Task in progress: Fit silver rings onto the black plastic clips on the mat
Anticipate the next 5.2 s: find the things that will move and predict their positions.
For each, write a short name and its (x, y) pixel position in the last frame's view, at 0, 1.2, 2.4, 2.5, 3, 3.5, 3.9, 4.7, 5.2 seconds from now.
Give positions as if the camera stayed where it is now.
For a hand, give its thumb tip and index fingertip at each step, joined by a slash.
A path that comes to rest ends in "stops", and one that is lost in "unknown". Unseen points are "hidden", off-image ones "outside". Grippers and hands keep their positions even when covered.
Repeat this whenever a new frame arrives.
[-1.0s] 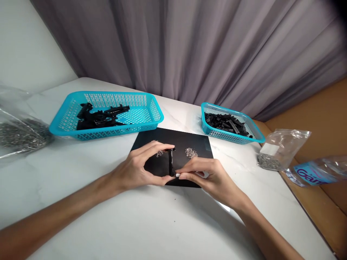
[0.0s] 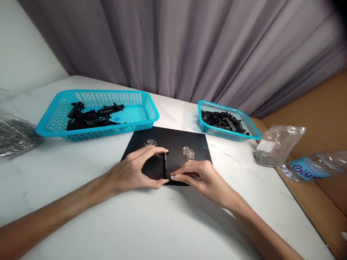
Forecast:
black plastic clip: (165, 166) (166, 165) (166, 161) (166, 163) (166, 161) (174, 166) (171, 151) (173, 154) (176, 168)
thin white-tipped tool: (176, 178) (199, 158) (201, 163) (200, 162) (204, 153) (198, 149) (188, 162) (191, 164) (194, 160)
left hand: (163, 175)/(167, 153) (164, 175)/(168, 152) (166, 173)/(167, 149) (166, 173)/(168, 150) (167, 173)/(167, 149) (174, 180)/(176, 154) (178, 164)/(171, 142) (176, 169)/(173, 139) (176, 181)/(180, 153)
right hand: (176, 177)/(169, 178) (202, 160)/(197, 155) (196, 165)/(194, 166) (197, 162)/(196, 165) (202, 153)/(194, 146) (195, 150)/(195, 152) (183, 162)/(179, 165) (179, 166)/(181, 168) (187, 158)/(186, 161)

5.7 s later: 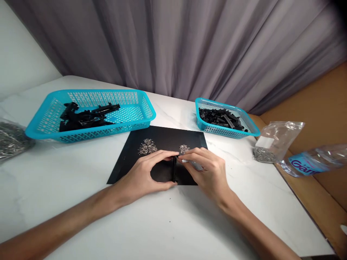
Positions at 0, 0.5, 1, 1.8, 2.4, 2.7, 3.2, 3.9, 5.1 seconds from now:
black plastic clip: (174, 169) (177, 171) (177, 172) (172, 170) (173, 173) (173, 176) (174, 172) hidden hidden
thin white-tipped tool: (188, 161) (187, 163) (186, 169) (197, 151) (183, 162) (182, 163) (187, 158) (229, 112) (200, 176)
left hand: (174, 181)/(178, 156) (171, 179)/(182, 155) (175, 184)/(180, 155) (171, 188)/(174, 156) (173, 189)/(176, 160) (174, 190)/(178, 161) (173, 187)/(177, 158) (99, 104)/(94, 104) (153, 137)/(155, 143)
right hand: (186, 158)/(179, 162) (192, 162)/(185, 165) (192, 161)/(182, 165) (191, 160)/(188, 148) (186, 162)/(180, 163) (187, 163)/(179, 165) (188, 159)/(185, 161) (228, 111)/(229, 112) (200, 175)/(192, 164)

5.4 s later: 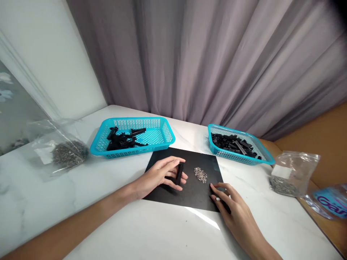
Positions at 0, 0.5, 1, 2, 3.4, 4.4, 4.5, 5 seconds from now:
black plastic clip: (179, 173) (179, 177) (180, 181) (193, 189) (192, 192) (191, 189) stops
thin white-tipped tool: (220, 199) (209, 176) (209, 183) (209, 180) (202, 205) (202, 178) stops
left hand: (180, 159)/(185, 163) (188, 183)/(192, 178) (195, 188)/(187, 180) (200, 207)/(196, 177) (196, 204)/(195, 180) (195, 203)/(193, 176) stops
right hand: (217, 196)/(211, 189) (204, 176)/(201, 177) (200, 185)/(199, 185) (204, 178)/(199, 179) (207, 191)/(195, 185) (205, 178)/(200, 177) (204, 178)/(201, 180) (205, 180)/(201, 181)

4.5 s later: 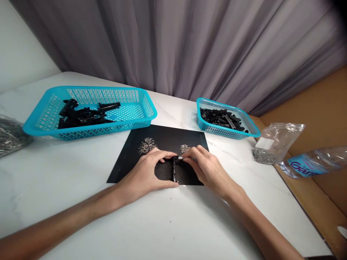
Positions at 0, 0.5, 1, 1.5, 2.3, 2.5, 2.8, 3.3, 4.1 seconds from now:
black plastic clip: (174, 170) (174, 170) (170, 156) (170, 151) (171, 164) stops
thin white-tipped tool: (184, 158) (183, 158) (185, 160) (187, 161) (188, 149) (184, 151) (182, 154) (176, 162) (187, 151)
left hand: (177, 184)/(176, 156) (177, 183)/(177, 157) (175, 168)/(175, 160) (175, 162)/(175, 166) (180, 179)/(171, 150) (180, 179)/(173, 154) (180, 179)/(172, 156) stops
right hand: (187, 158)/(183, 159) (188, 159)/(183, 161) (185, 162)/(182, 162) (181, 165)/(180, 162) (185, 149)/(180, 152) (181, 150)/(176, 153) (180, 152)/(175, 155) (180, 156)/(173, 155) (176, 153)/(177, 155)

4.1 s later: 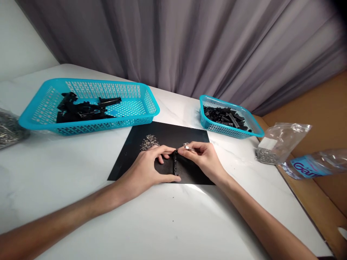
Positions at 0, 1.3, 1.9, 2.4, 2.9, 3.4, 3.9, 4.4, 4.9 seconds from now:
black plastic clip: (175, 163) (176, 165) (171, 163) (125, 132) (126, 124) (130, 125) (139, 132) (153, 145) (159, 150)
thin white-tipped tool: (190, 149) (185, 153) (203, 145) (162, 114) (148, 170) (166, 161) (170, 155) (177, 154) (181, 157)
left hand: (181, 177)/(177, 154) (182, 180)/(179, 153) (180, 185)/(175, 155) (127, 153)/(137, 126) (130, 139)/(134, 115) (137, 142)/(137, 117) (144, 149)/(146, 123) (157, 164)/(157, 133) (163, 167)/(164, 136)
right hand: (179, 151)/(180, 153) (189, 153)/(181, 154) (187, 138)/(198, 142) (145, 108)/(149, 120) (140, 166)/(133, 155) (161, 153)/(154, 152) (169, 150)/(159, 154) (165, 157)/(165, 158) (170, 160)/(169, 155)

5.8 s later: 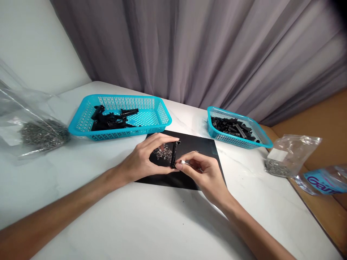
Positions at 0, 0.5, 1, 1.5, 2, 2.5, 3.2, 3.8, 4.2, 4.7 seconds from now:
black plastic clip: (174, 155) (176, 159) (177, 163) (178, 166) (178, 167) (177, 162) (177, 166) (176, 160) (176, 161) (175, 165)
thin white-tipped tool: (187, 163) (185, 171) (187, 171) (190, 175) (189, 174) (192, 172) (189, 172) (186, 172) (188, 171) (184, 176)
left hand: (176, 165)/(179, 142) (175, 168)/(181, 147) (176, 171)/(182, 151) (180, 175)/(184, 152) (179, 174)/(184, 154) (179, 173)/(182, 149) (179, 173)/(184, 153) (177, 172)/(182, 147) (178, 173)/(182, 148) (177, 172)/(181, 152)
right hand: (177, 165)/(178, 166) (180, 172)/(175, 177) (177, 178)/(179, 176) (183, 179)/(181, 183) (181, 180)/(181, 182) (185, 176)/(181, 180) (176, 178)/(178, 179) (190, 174)/(183, 177) (190, 174)/(183, 177) (188, 177)/(178, 182)

